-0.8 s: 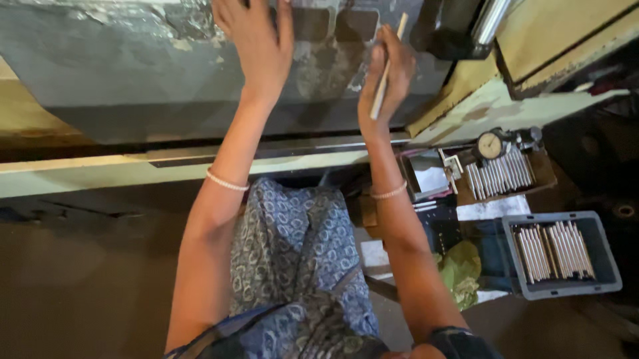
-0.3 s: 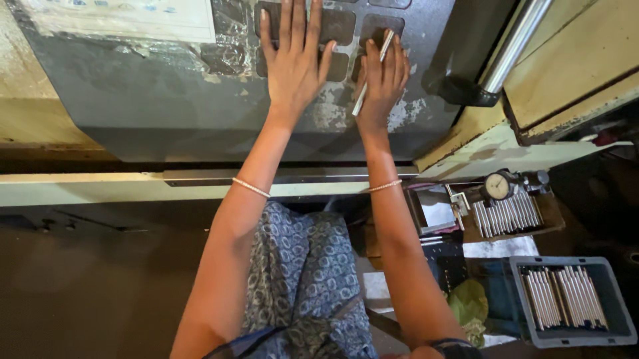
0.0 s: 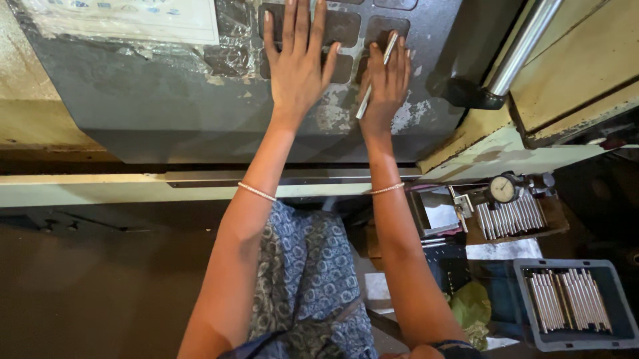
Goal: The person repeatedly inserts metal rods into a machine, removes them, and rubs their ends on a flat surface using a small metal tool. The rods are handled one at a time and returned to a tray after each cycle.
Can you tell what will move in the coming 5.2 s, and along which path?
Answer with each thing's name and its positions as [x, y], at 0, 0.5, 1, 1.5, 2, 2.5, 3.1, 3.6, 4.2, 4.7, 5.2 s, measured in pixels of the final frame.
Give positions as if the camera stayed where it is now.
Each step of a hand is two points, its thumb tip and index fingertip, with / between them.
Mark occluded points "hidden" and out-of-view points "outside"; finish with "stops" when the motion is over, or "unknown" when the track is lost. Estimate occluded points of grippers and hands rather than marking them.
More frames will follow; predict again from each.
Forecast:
left hand: [337, 42]/outside [337, 40]/outside [334, 39]/outside [332, 38]/outside [331, 38]/outside [329, 39]/outside [328, 41]/outside [324, 39]/outside [325, 40]/[313, 2] [323, 41]/[313, 5] [321, 44]/[312, 5]
right hand: [371, 65]/[375, 45] [373, 63]/[376, 42] [372, 64]/[375, 42] [371, 63]/[373, 43] [371, 63]/[373, 43] [370, 65]/[372, 44] [368, 66]/[369, 46] [366, 65]/[367, 46] [365, 66]/[366, 47] stops

